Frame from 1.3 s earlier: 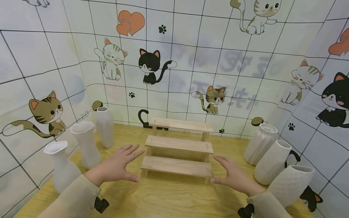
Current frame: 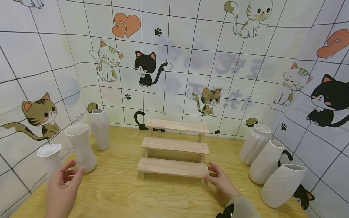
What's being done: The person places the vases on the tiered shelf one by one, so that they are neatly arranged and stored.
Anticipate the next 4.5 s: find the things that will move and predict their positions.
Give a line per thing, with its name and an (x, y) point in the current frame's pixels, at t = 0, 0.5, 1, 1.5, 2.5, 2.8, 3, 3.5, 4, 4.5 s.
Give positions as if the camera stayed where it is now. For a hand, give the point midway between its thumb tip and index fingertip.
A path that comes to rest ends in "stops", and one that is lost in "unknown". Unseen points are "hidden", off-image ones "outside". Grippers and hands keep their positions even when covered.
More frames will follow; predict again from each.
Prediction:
white bulb vase with narrow neck and flared rim: (53, 162) (53, 162) (58, 170) (58, 170) (58, 170) (63, 169) (69, 168) (90, 162) (115, 152) (129, 148)
left hand: (81, 163) (45, 173) (51, 171) (61, 168) (62, 170) (67, 170) (72, 169) (93, 165) (118, 155) (133, 152)

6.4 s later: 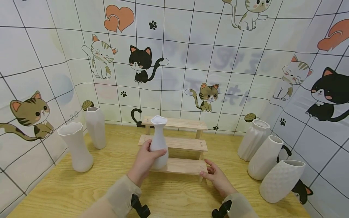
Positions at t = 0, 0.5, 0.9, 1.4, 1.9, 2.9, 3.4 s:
white bulb vase with narrow neck and flared rim: (159, 143) (162, 145) (163, 145) (165, 146) stops
left hand: (164, 144) (167, 145) (169, 146) (170, 146) (171, 146) (151, 152) (141, 158)

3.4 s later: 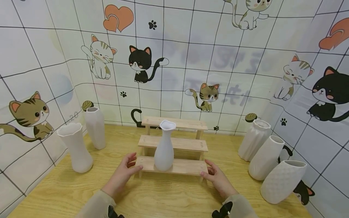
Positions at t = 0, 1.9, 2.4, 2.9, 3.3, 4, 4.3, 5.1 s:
white dimpled vase: (283, 182) (283, 182) (283, 182) (282, 183) (282, 183) (283, 181) (282, 181) (256, 163)

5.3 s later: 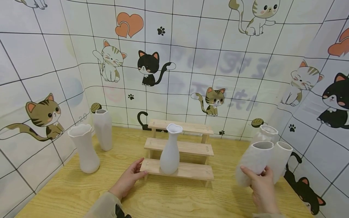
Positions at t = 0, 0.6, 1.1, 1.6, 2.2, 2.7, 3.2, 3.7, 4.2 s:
white dimpled vase: (254, 163) (227, 153) (209, 150) (199, 149) (194, 150) (192, 150) stops
right hand: (251, 163) (226, 154) (211, 152) (201, 151) (194, 151) stops

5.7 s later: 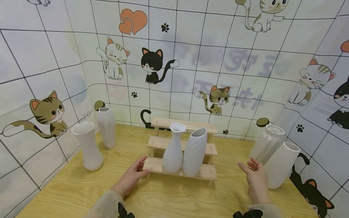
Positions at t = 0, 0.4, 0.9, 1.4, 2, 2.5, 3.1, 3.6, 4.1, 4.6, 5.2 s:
tall white tapered vase: (281, 165) (281, 165) (281, 162) (281, 162) (280, 162) (273, 159) (258, 144) (242, 133) (227, 126) (215, 124) (210, 124)
right hand: (247, 159) (273, 162) (282, 164) (281, 163) (280, 163) (275, 159) (257, 145) (243, 133) (228, 126) (216, 125) (210, 126)

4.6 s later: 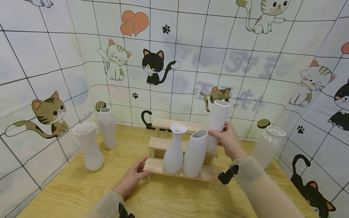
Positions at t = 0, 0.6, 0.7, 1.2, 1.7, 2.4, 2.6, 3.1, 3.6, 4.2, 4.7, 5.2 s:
tall white tapered vase: (215, 125) (210, 125) (209, 125) stops
right hand: (216, 126) (211, 127) (211, 127) (210, 127) (210, 127) (209, 128) (211, 128) (211, 128) (211, 129) (225, 144) (219, 166) (215, 170)

